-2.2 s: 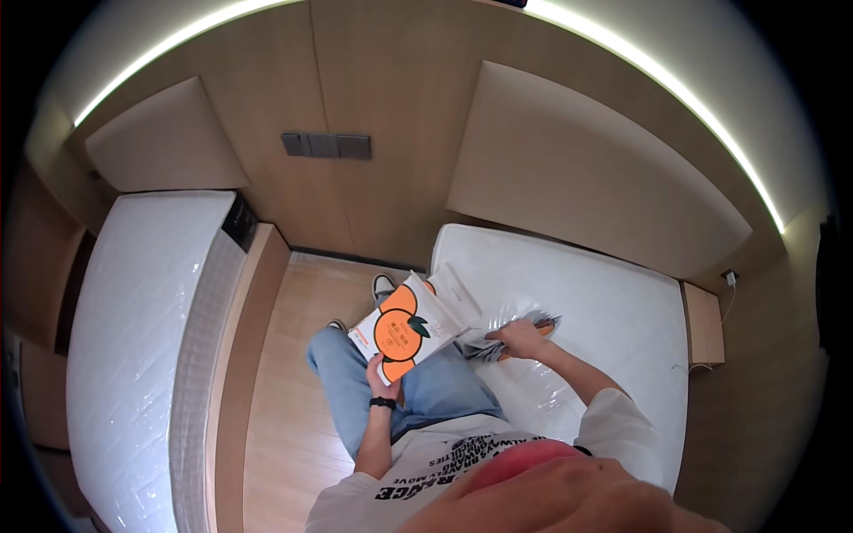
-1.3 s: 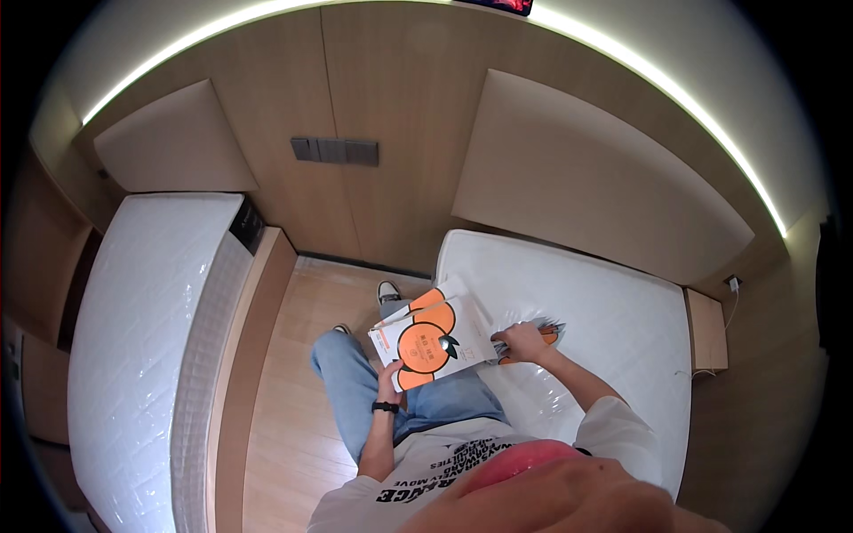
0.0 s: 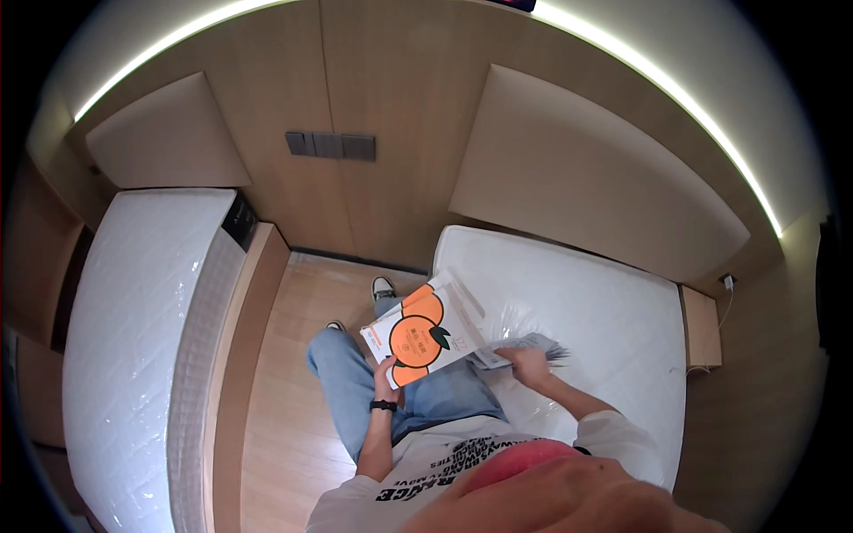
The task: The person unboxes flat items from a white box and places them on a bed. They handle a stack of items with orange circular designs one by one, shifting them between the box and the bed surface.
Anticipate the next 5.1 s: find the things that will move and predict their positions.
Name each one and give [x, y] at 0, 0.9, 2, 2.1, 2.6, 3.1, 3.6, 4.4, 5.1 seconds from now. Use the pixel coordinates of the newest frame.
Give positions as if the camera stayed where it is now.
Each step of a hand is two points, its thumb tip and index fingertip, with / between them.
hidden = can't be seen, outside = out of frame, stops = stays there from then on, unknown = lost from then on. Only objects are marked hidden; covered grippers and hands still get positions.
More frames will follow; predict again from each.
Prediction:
stack of orange-print sachets: [517, 352] [576, 344] [583, 349] stops
left hand: [391, 358]/[396, 349] [387, 361]/[392, 353] [383, 359]/[391, 349] [384, 359]/[391, 349] [384, 358]/[391, 349] [379, 357]/[391, 346] [370, 362]/[386, 346] [375, 356]/[389, 343] unknown
right hand: [513, 363]/[500, 351] [581, 351]/[562, 345] [584, 354]/[563, 348] stops

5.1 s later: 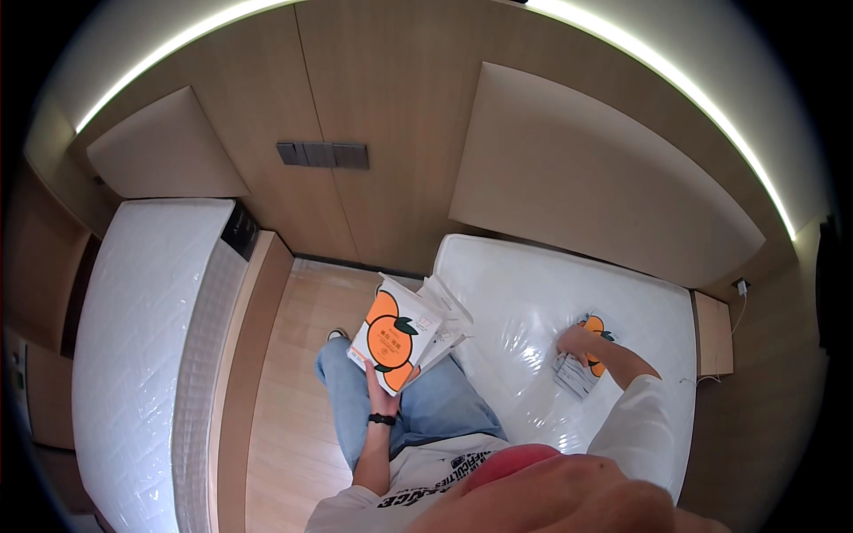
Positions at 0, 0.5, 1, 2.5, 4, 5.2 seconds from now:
white box with orange design: [429, 334] [432, 334] [430, 335] [419, 341] [430, 350] [424, 351]
orange-print sachet: [398, 338] [397, 336] [398, 337] [503, 336] stops
right hand: [589, 362]/[571, 357] [589, 363]/[572, 358] [589, 361]/[572, 357] [618, 360]/[630, 358] [542, 297]/[551, 281] [578, 328]/[605, 320]

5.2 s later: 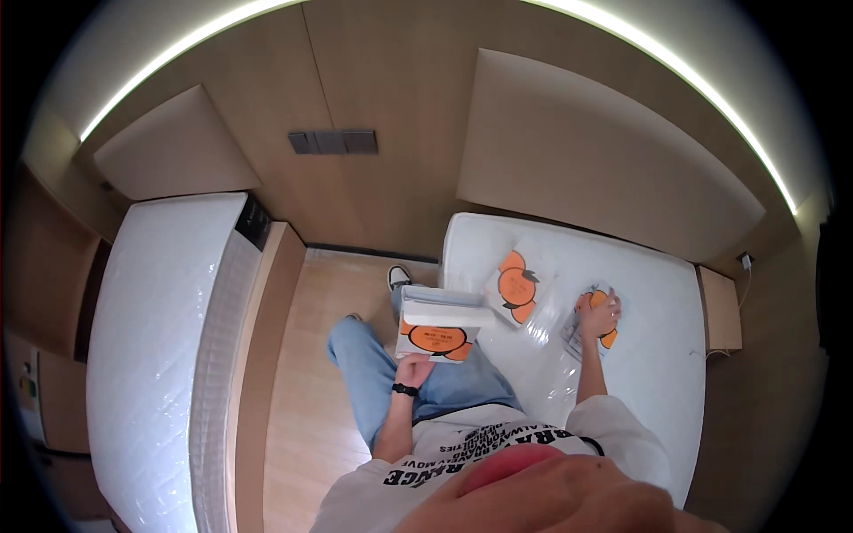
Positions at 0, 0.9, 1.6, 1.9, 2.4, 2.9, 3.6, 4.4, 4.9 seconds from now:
orange-print sachet: [598, 320] [517, 263] [456, 317] hidden hidden hidden hidden hidden hidden
orange-print sachet: hidden [606, 325] [606, 325] [606, 325] [604, 321] [616, 324] [577, 242] hidden hidden
left hand: [424, 357]/[424, 332] [426, 357]/[426, 330] [427, 359]/[429, 334] [426, 357]/[429, 336] [425, 358]/[430, 341] [427, 358]/[428, 333] [424, 358]/[427, 358] [416, 361]/[419, 342] [417, 358]/[419, 352]
right hand: [587, 302]/[613, 293] [525, 281]/[528, 261] [491, 321]/[485, 305] [538, 265]/[543, 254] [584, 306]/[615, 301] [614, 332]/[635, 327] [594, 265]/[608, 242] [589, 278]/[603, 261] [584, 314]/[603, 292]

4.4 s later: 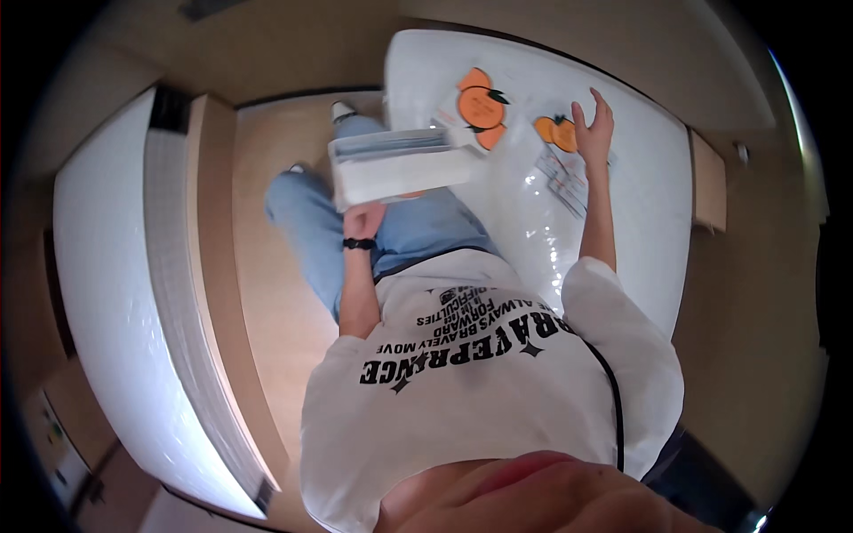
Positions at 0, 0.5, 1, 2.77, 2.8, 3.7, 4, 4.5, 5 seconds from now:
white box with orange design: [393, 168] [392, 164] [387, 159] [396, 156] [403, 154] [406, 165] [414, 175] [415, 178] [415, 181]
orange-print sachet: hidden [585, 166] [523, 49] hidden hidden hidden hidden hidden hidden
orange-print sachet: hidden hidden [621, 201] [602, 170] [612, 161] [496, 87] [459, 90] [418, 106] [501, 117]
right hand: [578, 111]/[595, 95] [565, 149]/[588, 129] [529, 80]/[543, 58] [617, 181]/[630, 178] [621, 166]/[630, 163] [513, 114]/[529, 91] [481, 114]/[507, 104] [461, 118]/[482, 103] [521, 139]/[534, 114]

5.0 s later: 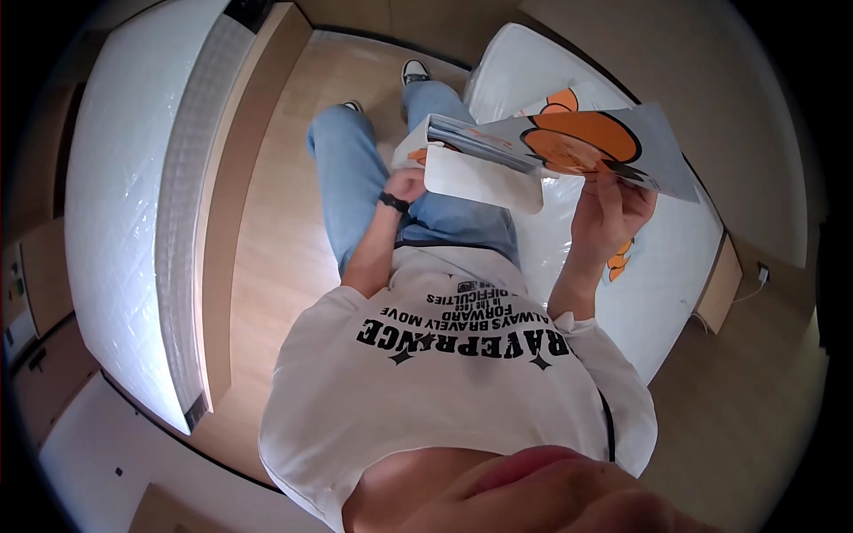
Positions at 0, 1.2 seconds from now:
orange-print sachet: [589, 147] [490, 148]
right hand: [606, 177]/[627, 161] [518, 170]/[523, 157]

